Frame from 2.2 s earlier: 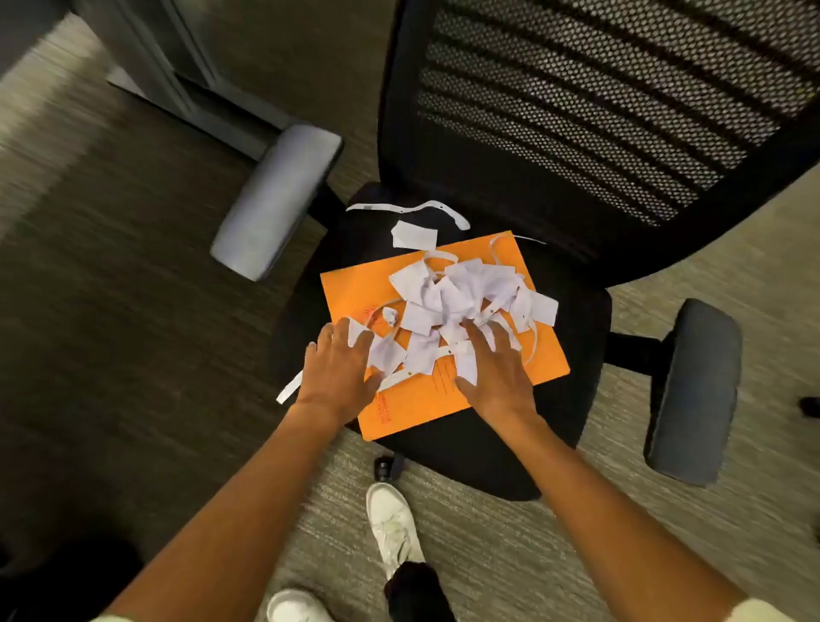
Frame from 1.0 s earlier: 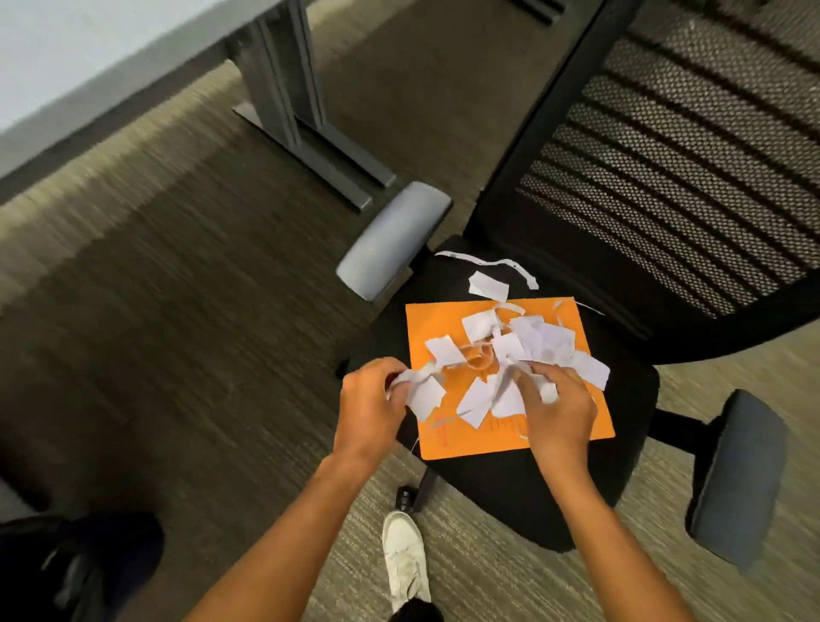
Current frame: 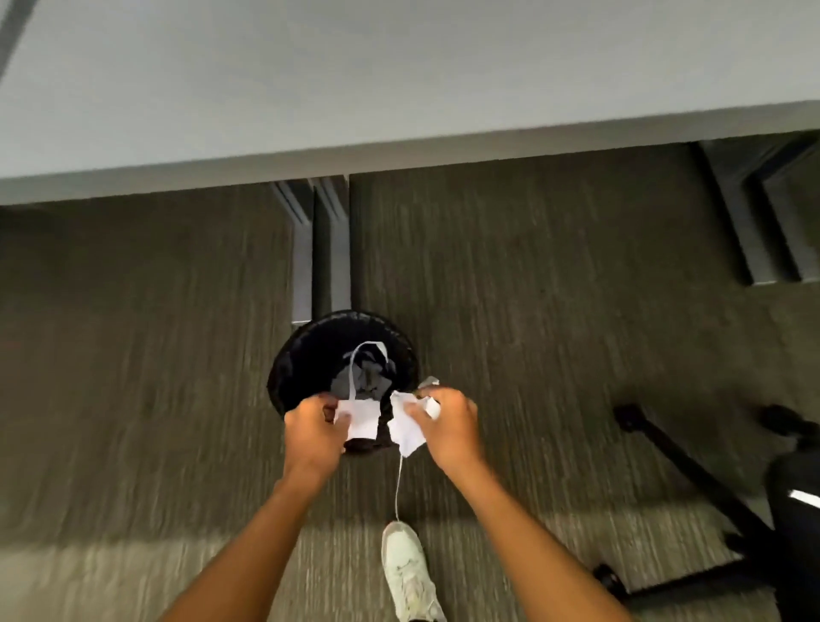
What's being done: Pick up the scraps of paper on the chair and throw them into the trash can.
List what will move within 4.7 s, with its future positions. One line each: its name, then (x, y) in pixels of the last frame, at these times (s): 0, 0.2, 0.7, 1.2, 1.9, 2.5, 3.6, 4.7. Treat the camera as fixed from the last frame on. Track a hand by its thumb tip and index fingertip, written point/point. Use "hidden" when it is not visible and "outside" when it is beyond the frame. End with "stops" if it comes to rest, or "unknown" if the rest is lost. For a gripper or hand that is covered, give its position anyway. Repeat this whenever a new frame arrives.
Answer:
small bunch of white paper scraps: (357, 415) (336, 394) (329, 387) hidden hidden hidden hidden hidden
bunch of white paper scraps: (409, 421) (370, 407) (356, 386) hidden hidden hidden hidden hidden
left hand: (345, 416)/(342, 416) (317, 399)/(320, 392) (320, 384)/(310, 382) (387, 388)/(377, 372) outside outside outside outside
right hand: (408, 404)/(412, 400) (366, 383)/(371, 380) (355, 385)/(367, 359) (485, 397)/(485, 377) outside outside outside outside

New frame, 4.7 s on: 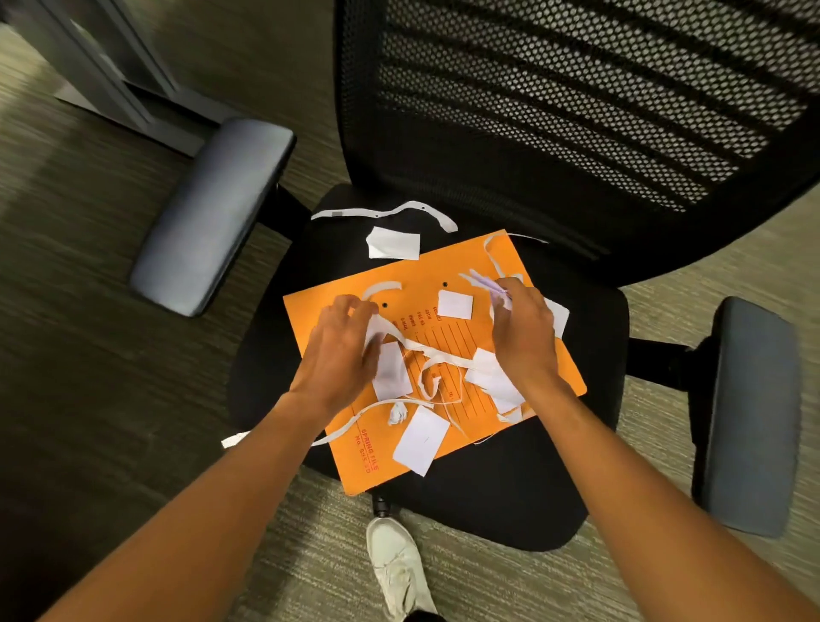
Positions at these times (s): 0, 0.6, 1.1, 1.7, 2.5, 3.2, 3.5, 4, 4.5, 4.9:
bunch of white paper scraps and strips: (386, 349) (397, 364) (367, 348) (334, 327) (168, 436) outside outside outside hidden hidden
large bunch of white paper scraps: (497, 331) (543, 349) (524, 381) (481, 380) (310, 375) outside outside outside hidden hidden
left hand: (382, 344)/(378, 308) (400, 380)/(394, 326) (371, 344)/(374, 340) (340, 316)/(335, 316) (162, 431)/(159, 423) outside outside outside outside outside
right hand: (498, 295)/(498, 279) (561, 338)/(568, 322) (528, 376)/(538, 352) (472, 367)/(481, 355) (297, 377)/(317, 354) outside outside outside outside (21, 616)/(38, 584)

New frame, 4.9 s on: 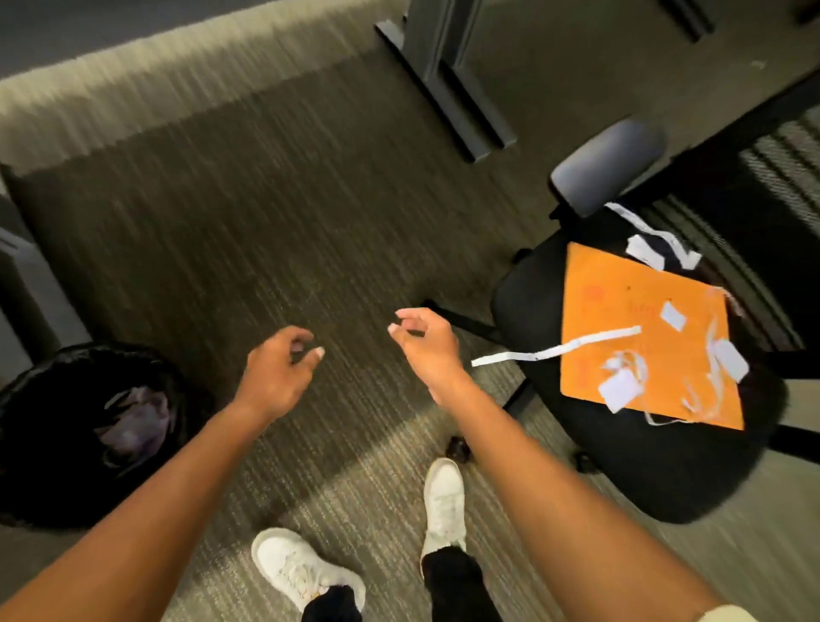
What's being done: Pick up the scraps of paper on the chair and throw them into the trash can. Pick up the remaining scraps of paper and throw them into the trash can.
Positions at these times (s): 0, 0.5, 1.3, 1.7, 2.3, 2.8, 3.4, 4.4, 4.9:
white paper strips and scrap: (646, 253) (646, 253) (646, 253) (654, 256) (672, 230) (658, 256) (638, 270) (605, 306) (612, 318)
tangle of white paper strips and scraps: (621, 387) (621, 387) (639, 388) (744, 360) (711, 332) (705, 323) (711, 327) (684, 324) (757, 399)
left hand: (319, 353)/(310, 341) (562, 344)/(554, 327) (669, 280)/(672, 250) (659, 260)/(672, 234) (664, 237)/(683, 222) (651, 265)/(684, 233) (634, 277)/(647, 271) (592, 311)/(609, 310) (620, 324)/(614, 319)
right hand: (391, 327)/(393, 317) (616, 368)/(656, 340) (646, 378)/(642, 375) (752, 359)/(770, 355) (693, 326)/(718, 326) (700, 315)/(715, 322) (708, 319)/(712, 319) (668, 314)/(672, 316) (761, 392)/(773, 378)

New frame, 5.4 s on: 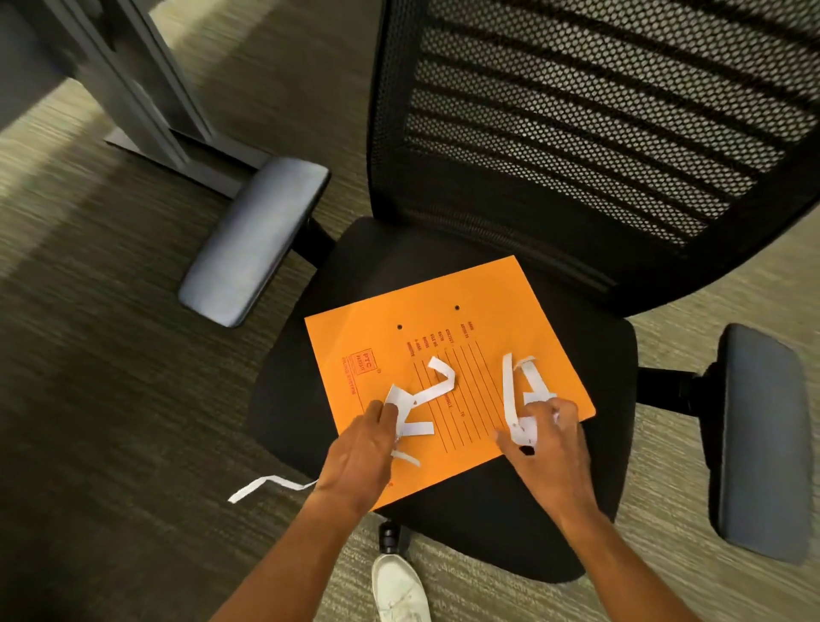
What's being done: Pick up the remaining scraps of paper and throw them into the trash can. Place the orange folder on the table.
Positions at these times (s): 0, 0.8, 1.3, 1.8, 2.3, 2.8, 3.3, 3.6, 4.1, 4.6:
white paper strips and scrap: (404, 410) (249, 449) outside outside outside hidden hidden hidden hidden hidden
tangle of white paper strips and scraps: (527, 413) (356, 435) outside outside outside hidden hidden hidden hidden hidden
left hand: (388, 444)/(395, 408) (250, 472)/(241, 487) outside outside outside outside outside (125, 559)/(117, 501) (351, 393)/(341, 349) (362, 341)/(348, 306)
right hand: (496, 434)/(520, 414) (347, 443)/(352, 453) outside outside outside outside outside/(25, 617) (230, 505)/(248, 454) (477, 453)/(498, 421) (476, 473)/(490, 466)

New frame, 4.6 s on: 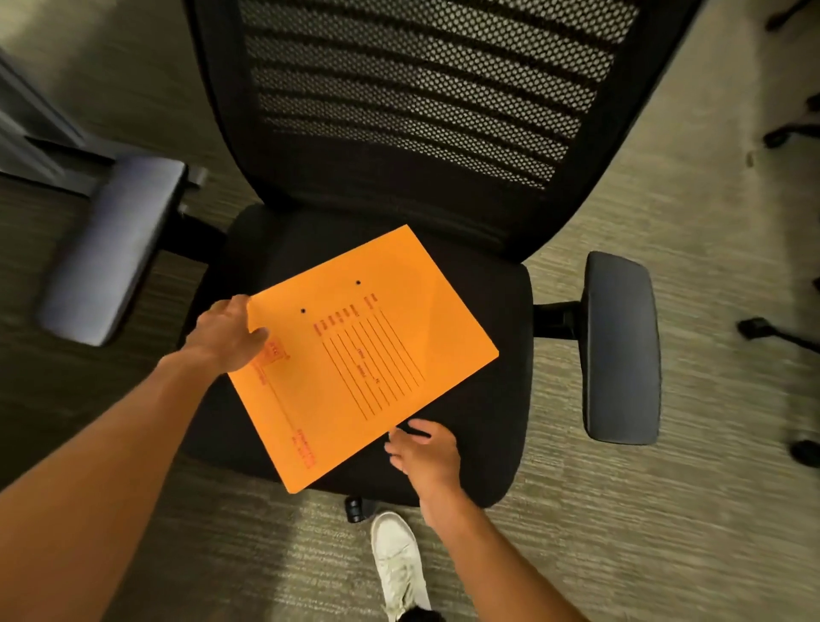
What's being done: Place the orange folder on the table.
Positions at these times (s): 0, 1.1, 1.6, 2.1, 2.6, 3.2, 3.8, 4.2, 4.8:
orange folder: (356, 354) (22, 406) hidden hidden hidden hidden hidden hidden hidden
left hand: (263, 332)/(244, 299) outside unknown
right hand: (393, 431)/(409, 422) (179, 414)/(193, 370) unknown

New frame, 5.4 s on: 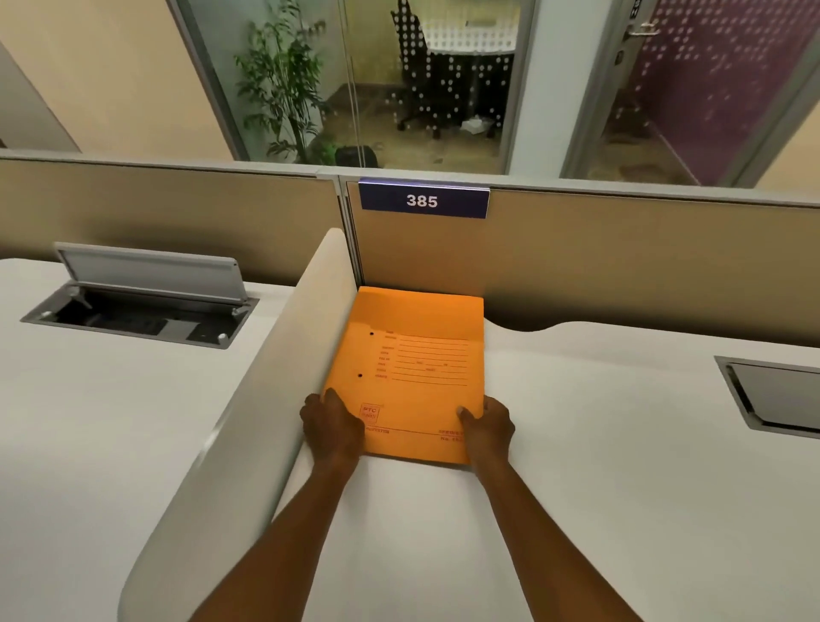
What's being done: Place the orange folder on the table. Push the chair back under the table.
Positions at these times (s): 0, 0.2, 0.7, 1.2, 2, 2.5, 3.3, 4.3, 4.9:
left hand: (339, 416)/(335, 408) (350, 420)/(345, 414) (346, 434)/(342, 424) (387, 503)/(357, 448) outside unknown
right hand: (462, 403)/(473, 400) (461, 404)/(474, 404) (462, 414)/(484, 412) (504, 490)/(523, 464) outside unknown

